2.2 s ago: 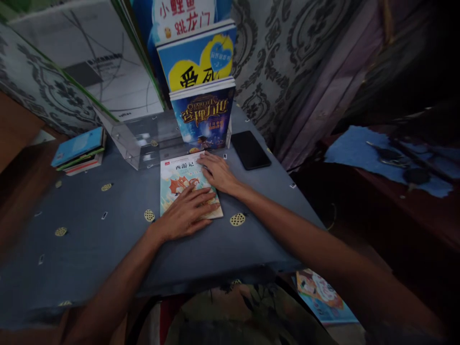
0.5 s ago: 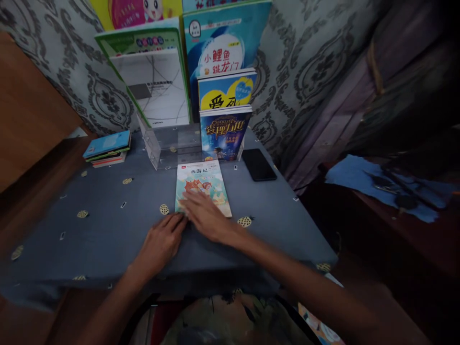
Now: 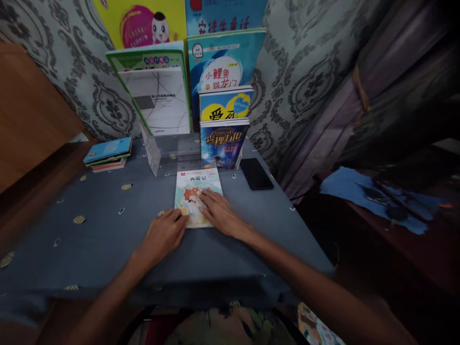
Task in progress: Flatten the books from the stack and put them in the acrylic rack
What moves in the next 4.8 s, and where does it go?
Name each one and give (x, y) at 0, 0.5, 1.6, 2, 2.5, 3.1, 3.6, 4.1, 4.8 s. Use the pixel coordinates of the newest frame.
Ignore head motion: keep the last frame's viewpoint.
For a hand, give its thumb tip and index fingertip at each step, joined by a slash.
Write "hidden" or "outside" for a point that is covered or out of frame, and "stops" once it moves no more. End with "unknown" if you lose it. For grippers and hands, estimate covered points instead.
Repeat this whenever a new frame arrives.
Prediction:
left hand: (182, 223)/(187, 222) (185, 181)/(188, 175) (182, 181)/(185, 176) (179, 176)/(177, 172) (183, 176)/(182, 174) (178, 172)/(179, 174) (177, 168)/(189, 172) stops
right hand: (200, 208)/(196, 197) (207, 181)/(206, 173) (210, 181)/(211, 172) (210, 181)/(211, 172) (210, 177)/(209, 169) (211, 172)/(211, 170) (210, 172)/(209, 172) stops

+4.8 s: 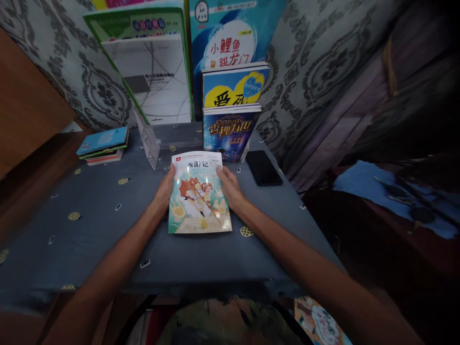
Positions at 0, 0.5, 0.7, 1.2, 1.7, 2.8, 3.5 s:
left hand: (177, 162)/(191, 166) (180, 170)/(175, 166) (181, 176)/(179, 168) (189, 182)/(190, 173) (189, 182)/(189, 174) (200, 187)/(210, 178) (200, 215)/(208, 202)
right hand: (216, 165)/(211, 168) (216, 168)/(213, 171) (221, 169)/(218, 165) (199, 181)/(194, 173) (210, 180)/(210, 169) (203, 231)/(207, 195) (206, 230)/(212, 193)

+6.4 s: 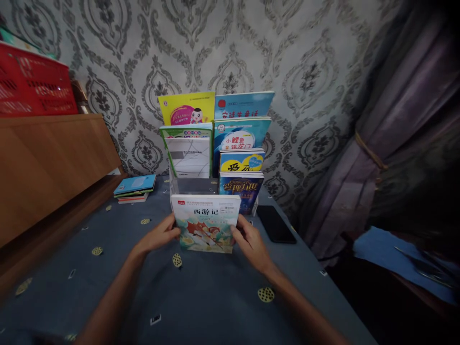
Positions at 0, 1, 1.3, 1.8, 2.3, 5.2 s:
white and green illustrated Journey to the West book: (206, 224) (194, 200) (194, 203) (192, 204) (186, 197) (191, 154)
left hand: (180, 232)/(190, 219) (171, 201)/(179, 195) (171, 204)/(177, 199) (171, 206)/(173, 203) (168, 199)/(169, 196) (171, 152)/(171, 153)
right hand: (230, 225)/(223, 221) (211, 203)/(210, 201) (208, 204)/(207, 200) (208, 205)/(207, 201) (206, 200)/(205, 198) (199, 165)/(203, 158)

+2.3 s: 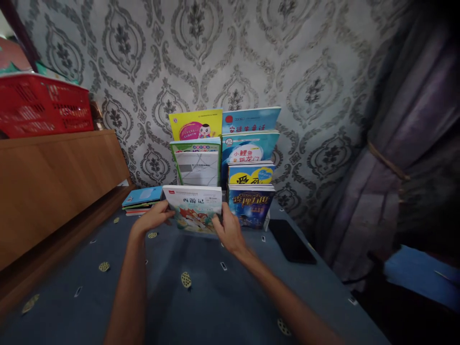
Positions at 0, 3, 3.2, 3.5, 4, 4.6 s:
white and green illustrated Journey to the West book: (195, 212) (198, 167) stops
left hand: (177, 214)/(177, 210) (179, 165)/(179, 166) (179, 165)/(178, 167) (178, 165)/(179, 167) (178, 165)/(178, 166) (173, 170)/(175, 163)
right hand: (215, 216)/(214, 213) (207, 179)/(211, 171) (206, 179)/(213, 171) (205, 178)/(214, 169) (205, 176)/(209, 172) (204, 209)/(202, 196)

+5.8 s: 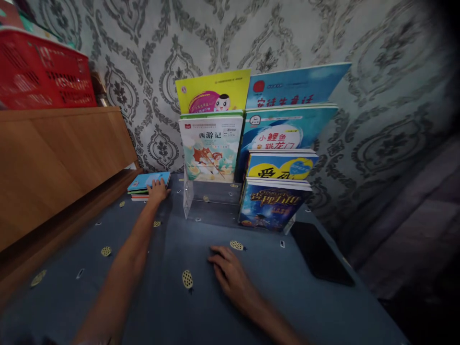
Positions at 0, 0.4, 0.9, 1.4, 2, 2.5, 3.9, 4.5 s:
thin light blue book: (148, 181) (149, 182) (147, 187) (146, 221) (151, 229) (166, 251) (273, 315) (269, 304)
left hand: (170, 188)/(164, 179) (165, 191)/(161, 182) (157, 199)/(157, 197) (158, 239)/(158, 236) (141, 221)/(138, 214) (154, 237)/(152, 225) (241, 250)/(244, 246) (249, 258)/(253, 252)
right hand: (217, 264)/(206, 261) (216, 264)/(205, 261) (215, 263)/(204, 261) (215, 266)/(203, 262) (214, 267)/(203, 263) (217, 264)/(208, 257) (271, 262)/(258, 248) (258, 264)/(248, 248)

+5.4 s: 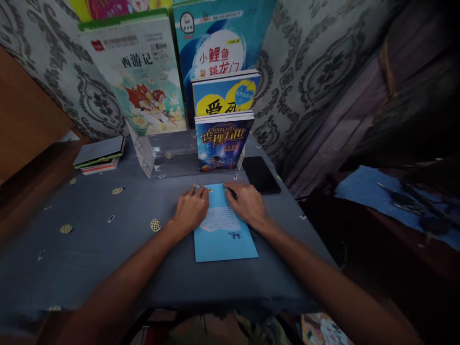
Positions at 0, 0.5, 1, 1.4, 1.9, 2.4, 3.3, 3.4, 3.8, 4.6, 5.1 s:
thin light blue book: (223, 220) (223, 220) (223, 220) (223, 220) (223, 220) (223, 220) (223, 220) (223, 220) (218, 219) (219, 234) (221, 266)
left hand: (206, 197)/(209, 191) (225, 206)/(227, 195) (238, 227)/(247, 219) (243, 255)/(258, 256) (231, 227)/(242, 224) (202, 194)/(211, 188) (201, 194)/(210, 187) unknown
right hand: (226, 191)/(220, 186) (231, 182)/(226, 181) (232, 183)/(227, 183) (231, 183)/(226, 181) (231, 185)/(226, 182) (198, 222)/(192, 220) (197, 268)/(187, 260) (199, 269)/(188, 259) (214, 259)/(205, 232) (225, 284)/(215, 255) (248, 323)/(223, 309)

